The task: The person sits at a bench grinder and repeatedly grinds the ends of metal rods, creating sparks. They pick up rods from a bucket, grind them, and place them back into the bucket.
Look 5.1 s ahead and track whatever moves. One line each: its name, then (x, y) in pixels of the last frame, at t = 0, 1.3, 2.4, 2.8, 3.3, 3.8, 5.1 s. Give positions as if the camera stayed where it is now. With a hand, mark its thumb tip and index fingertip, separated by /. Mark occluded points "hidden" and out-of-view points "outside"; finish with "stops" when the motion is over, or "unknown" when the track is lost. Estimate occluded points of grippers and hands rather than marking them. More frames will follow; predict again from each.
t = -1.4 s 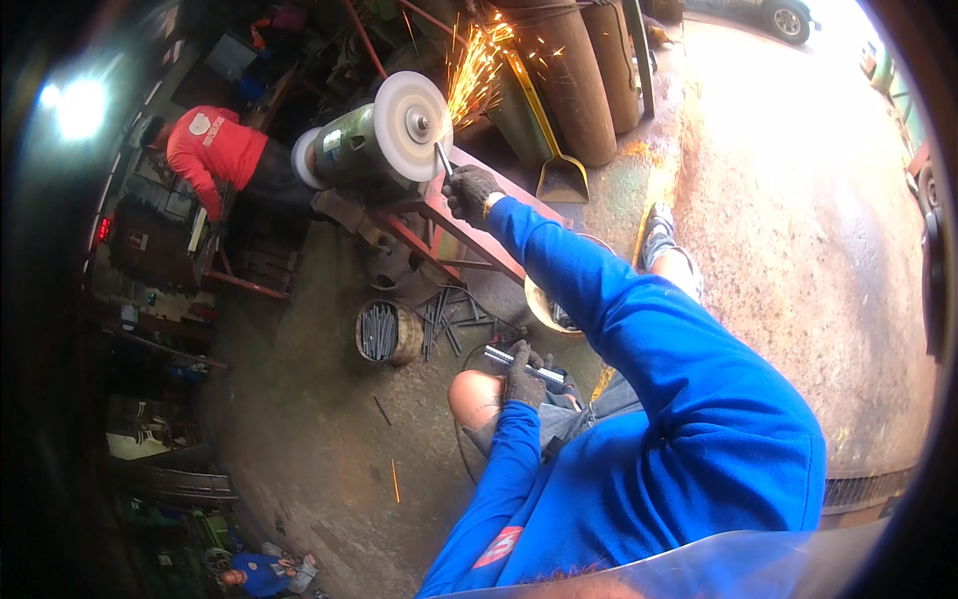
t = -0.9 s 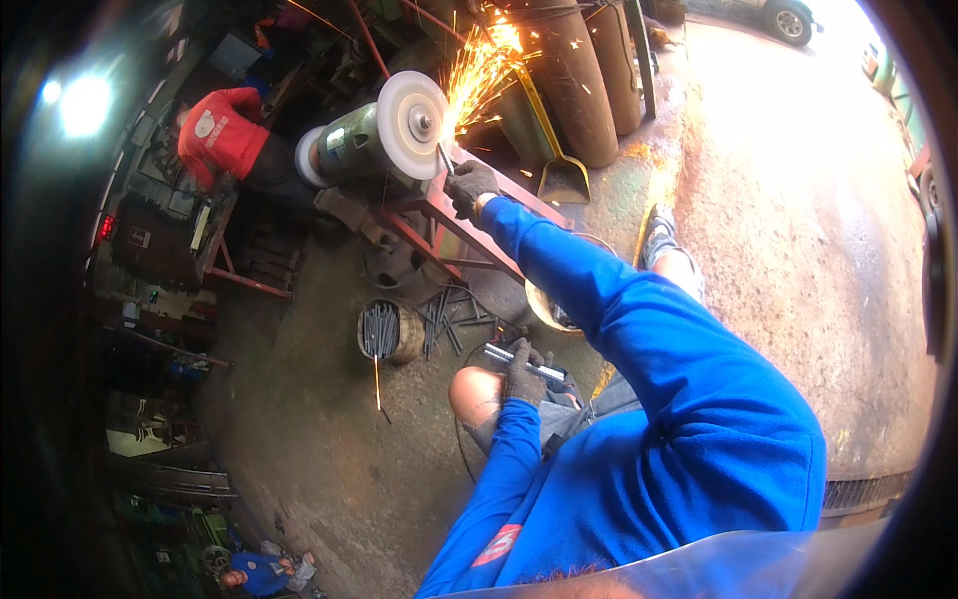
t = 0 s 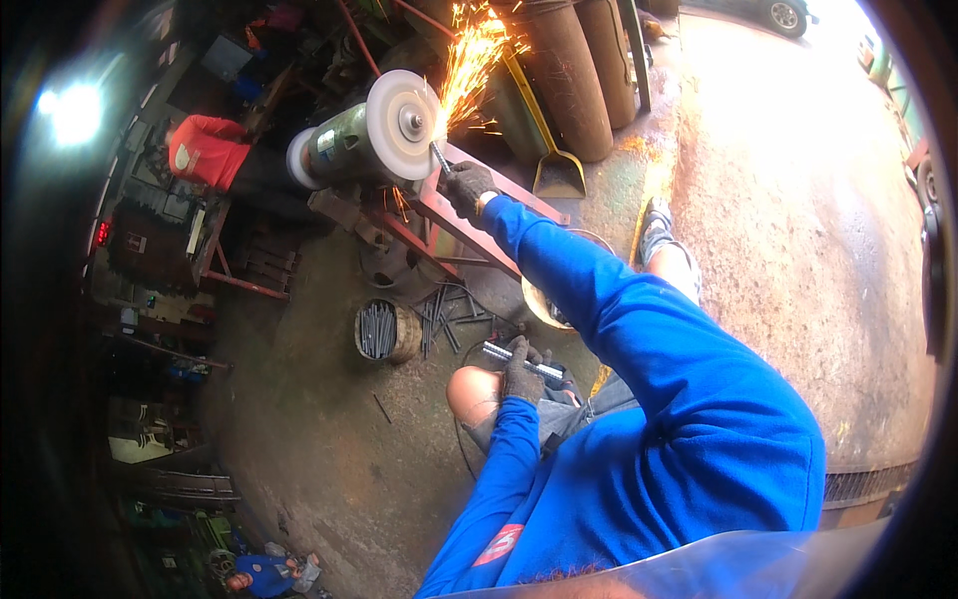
short ribbed steel rod: (440, 159) (442, 166) (454, 154) (528, 207) (587, 288) (592, 283) (461, 145)
bunch of shiny steel rods: (522, 361) (521, 363) (520, 362) (522, 359) (529, 353) (535, 345) (539, 345)
left hand: (522, 342)/(522, 340) (520, 345)/(520, 343) (521, 343)/(520, 343) (523, 340)/(526, 342) (534, 333)/(533, 331) stops
right hand: (445, 193)/(445, 190) (454, 183)/(447, 190) (455, 171)/(453, 181) (529, 225)/(524, 229) (589, 303)/(590, 307) (592, 314)/(590, 314) (463, 179)/(461, 180)

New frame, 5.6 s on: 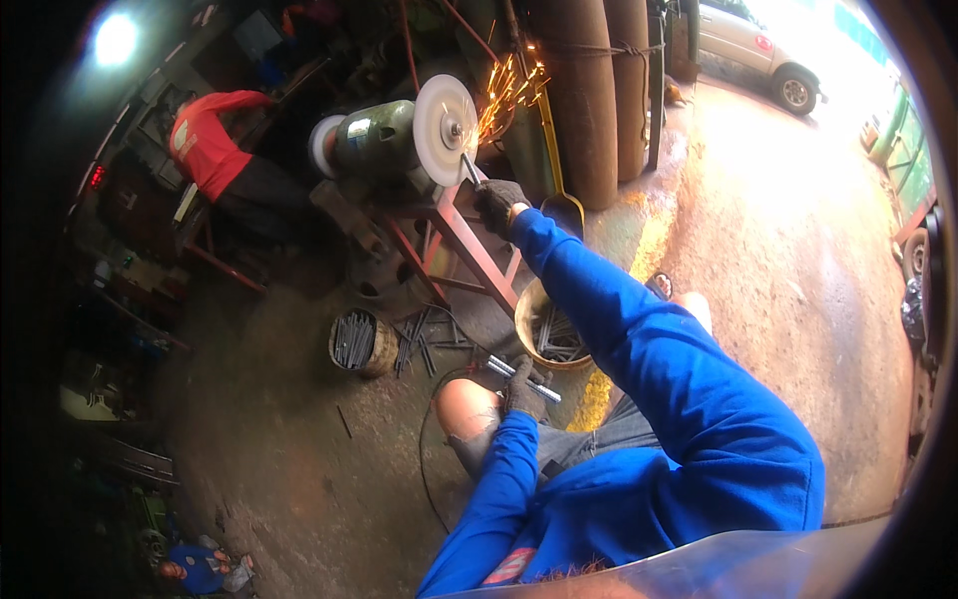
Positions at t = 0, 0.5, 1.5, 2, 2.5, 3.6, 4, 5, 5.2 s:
short ribbed steel rod: (473, 172) (492, 161) (477, 169) (490, 169) (482, 169) (486, 156) stops
right hand: (480, 205)/(480, 205) (493, 186)/(489, 185) (482, 195)/(480, 174) (494, 197)/(494, 184) (481, 201)/(478, 199) (513, 175)/(507, 164) (513, 157)/(513, 157) stops

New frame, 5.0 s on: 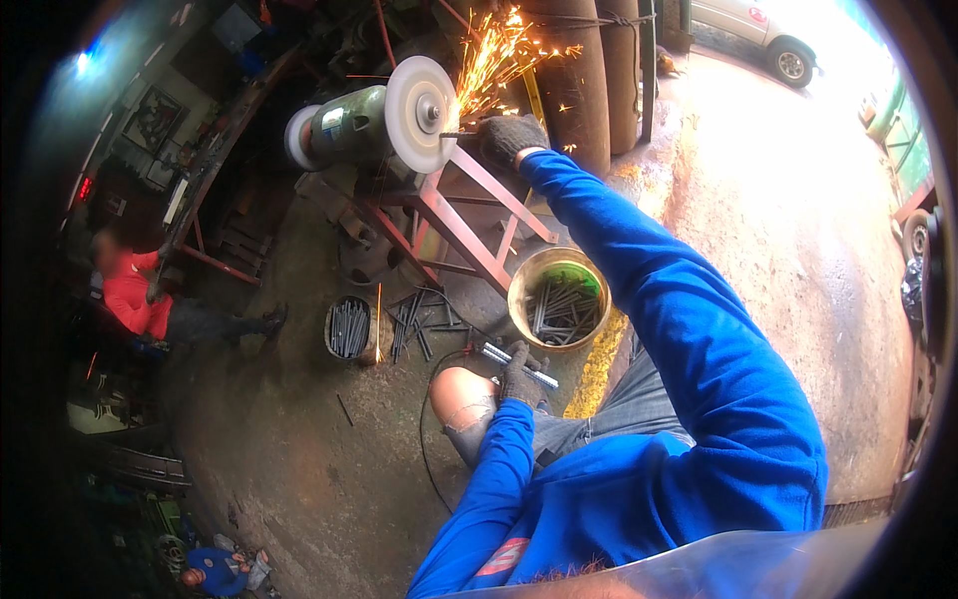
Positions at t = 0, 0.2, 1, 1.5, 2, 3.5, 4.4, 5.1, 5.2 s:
short ribbed steel rod: (460, 135) (459, 136) (486, 170) (465, 141) (459, 139) (461, 141) (525, 219) (582, 305) (578, 306)
right hand: (490, 141)/(487, 137) (489, 142)/(488, 138) (500, 192)/(490, 184) (495, 157)/(486, 147) (488, 151)/(485, 147) (490, 148)/(492, 148) (533, 235)/(524, 234) (572, 326)/(566, 319) (573, 329)/(568, 323)

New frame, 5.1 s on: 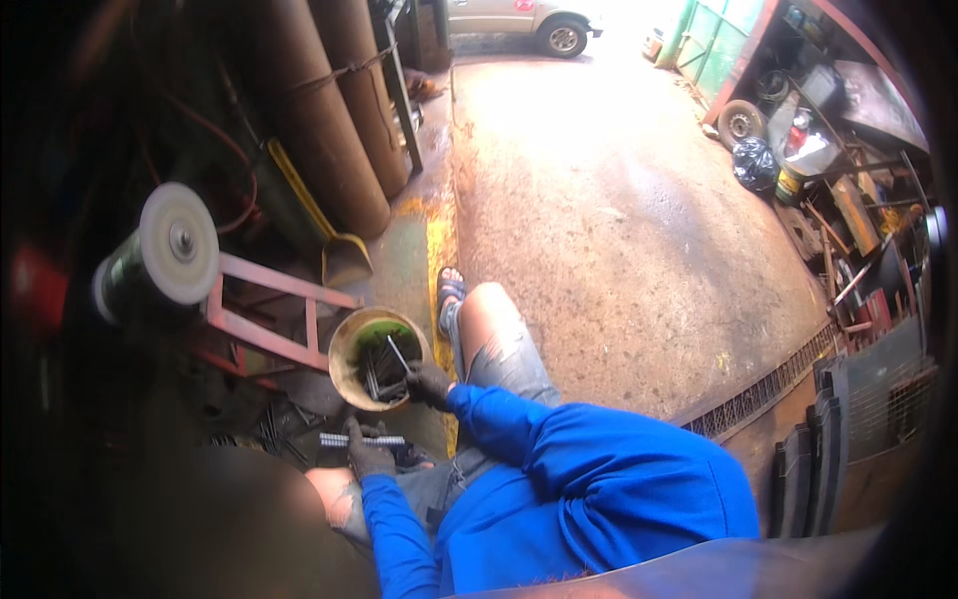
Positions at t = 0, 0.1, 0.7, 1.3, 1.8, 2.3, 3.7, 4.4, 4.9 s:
short ribbed steel rod: (400, 356) (398, 358) (390, 357) (389, 345) (405, 344) (413, 342) (416, 342) (279, 257) (229, 237)
bunch of shiny steel rods: (362, 440) (360, 439) (361, 437) (364, 435) (370, 447) (375, 441) (334, 445) (367, 436) (368, 438)
left hand: (346, 424)/(362, 429) (348, 419)/(359, 422) (352, 422)/(357, 422) (375, 447)/(354, 418) (354, 428)/(363, 428) (362, 420)/(367, 421) (314, 431)/(322, 422) (375, 427)/(368, 418) (363, 421)/(365, 416)
right hand: (398, 379)/(392, 376) (403, 381)/(398, 377) (390, 382)/(386, 377) (383, 376)/(379, 368) (398, 371)/(398, 363) (404, 365)/(402, 360) (407, 362)/(401, 358) (310, 264)/(300, 253) (246, 238)/(249, 228)

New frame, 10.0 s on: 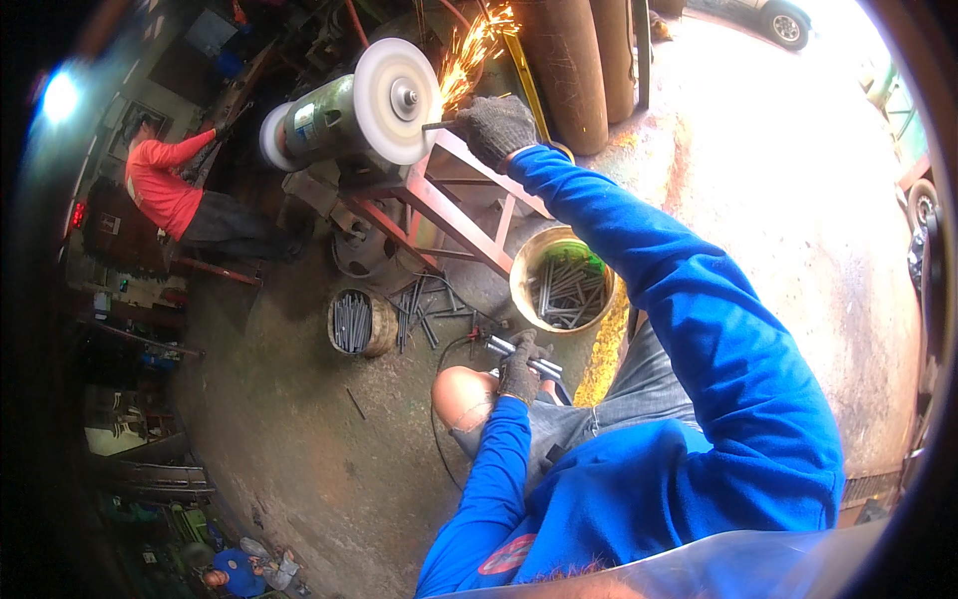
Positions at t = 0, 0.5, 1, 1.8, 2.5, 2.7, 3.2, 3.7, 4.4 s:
short ribbed steel rod: (442, 126) (465, 163) (474, 142) (433, 152) (442, 145) (433, 150) (438, 147) (433, 148) (446, 147)
right hand: (477, 127)/(465, 125) (485, 174)/(481, 178) (486, 170)/(477, 177) (444, 174)/(440, 172) (436, 188)/(433, 178) (440, 181)/(439, 175) (446, 170)/(440, 170) (441, 174)/(438, 178) (456, 167)/(450, 166)

